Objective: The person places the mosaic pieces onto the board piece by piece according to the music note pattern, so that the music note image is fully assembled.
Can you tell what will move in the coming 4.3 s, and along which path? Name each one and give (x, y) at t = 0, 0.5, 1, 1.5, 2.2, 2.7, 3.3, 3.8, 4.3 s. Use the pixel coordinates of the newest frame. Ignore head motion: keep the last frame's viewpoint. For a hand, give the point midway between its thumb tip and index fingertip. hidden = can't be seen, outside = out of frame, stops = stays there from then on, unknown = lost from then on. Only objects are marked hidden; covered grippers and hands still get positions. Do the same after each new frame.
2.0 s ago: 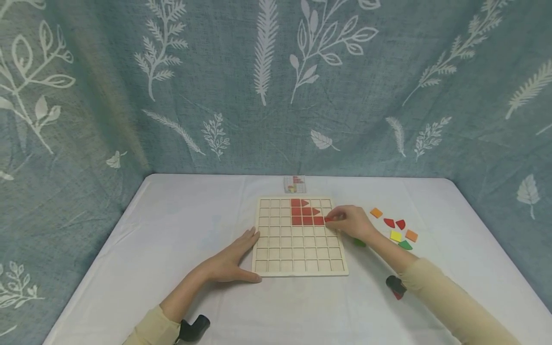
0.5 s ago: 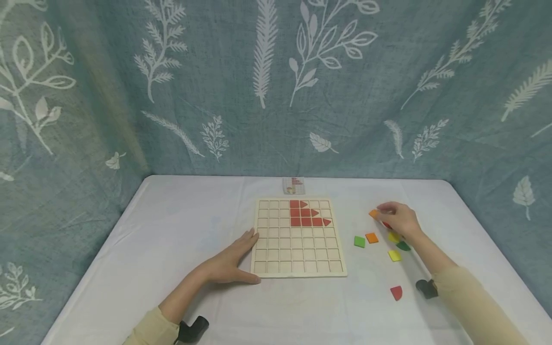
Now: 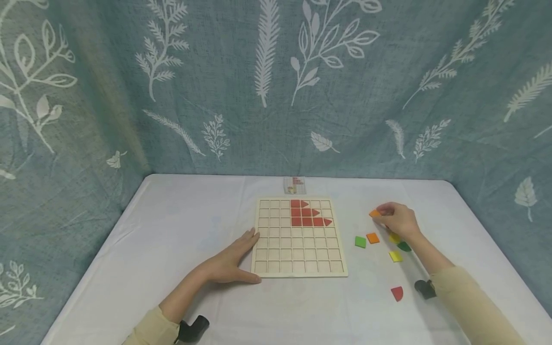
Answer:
orange square tile: (375, 214) (345, 219) (316, 226) (297, 231) stops
right hand: (362, 213) (334, 218) (304, 227) (287, 231) (300, 227) (319, 221) (314, 222) (334, 221) (347, 237)

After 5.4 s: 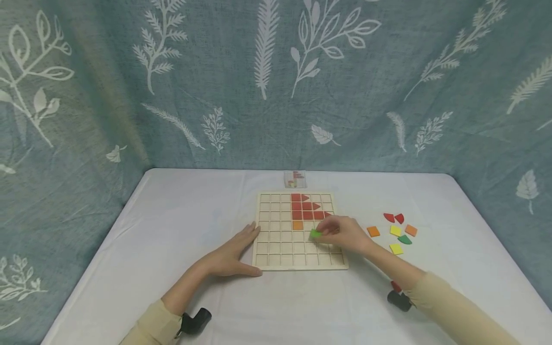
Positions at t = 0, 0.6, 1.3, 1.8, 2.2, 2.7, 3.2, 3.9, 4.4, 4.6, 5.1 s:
green square tile: (316, 235) (298, 234) stops
orange square tile: (373, 231) (373, 231) (373, 231) (373, 230) (373, 230) (359, 229) (325, 236) (299, 246) stops
right hand: (305, 234) (289, 235) (313, 228) (348, 226) (357, 228) (347, 227) (313, 236) (289, 246) (292, 246) (301, 244) (349, 238)

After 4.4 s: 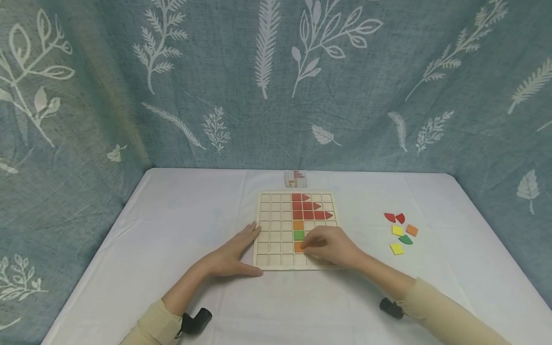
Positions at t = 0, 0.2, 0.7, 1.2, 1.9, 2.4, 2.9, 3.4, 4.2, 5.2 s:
red quarter-circle tile: (398, 285) (398, 285) (398, 285) (399, 284) (383, 270) (368, 267) (332, 258) (305, 258) (299, 258) (300, 257)
right hand: (292, 246) (301, 244) (349, 239) (380, 274) (366, 267) (351, 264) (317, 255) (292, 256) (288, 254) (361, 231)

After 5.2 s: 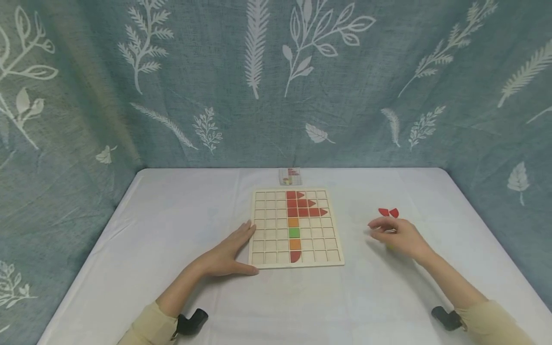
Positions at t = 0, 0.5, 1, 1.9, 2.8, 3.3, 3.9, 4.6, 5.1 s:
yellow square tile: (392, 225) (392, 225) (388, 225) (328, 228) (283, 243) stops
right hand: (355, 228) (377, 223) (373, 225) (316, 228) (273, 245) (272, 244) (311, 236) (372, 241) (371, 238)

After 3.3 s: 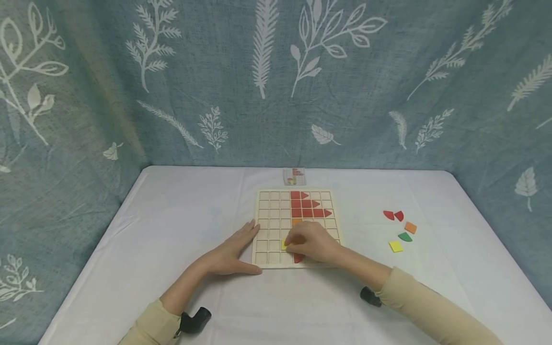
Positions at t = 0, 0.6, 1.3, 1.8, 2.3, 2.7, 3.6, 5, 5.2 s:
yellow square tile: (395, 246) (395, 246) (396, 247) (390, 245) (359, 241) (327, 242) (286, 257) stops
right hand: (275, 245) (315, 237) (376, 244) (375, 242) (347, 238) (317, 242) (278, 258) (365, 226) (380, 218)

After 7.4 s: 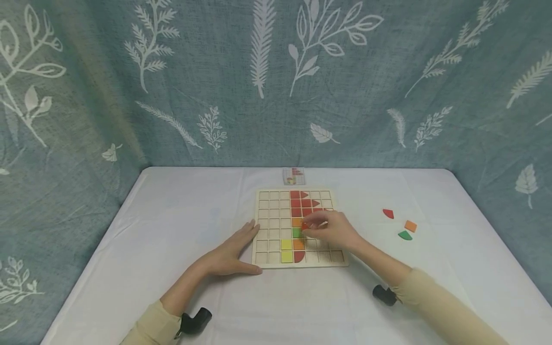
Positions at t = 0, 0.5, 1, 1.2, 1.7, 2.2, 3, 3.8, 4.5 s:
red quarter-circle tile: (307, 226) (291, 231) (289, 233) (290, 233) (286, 233) stops
right hand: (292, 226) (276, 231) (275, 234) (274, 233) (273, 233) (272, 233) (272, 232) (275, 229) (372, 222)

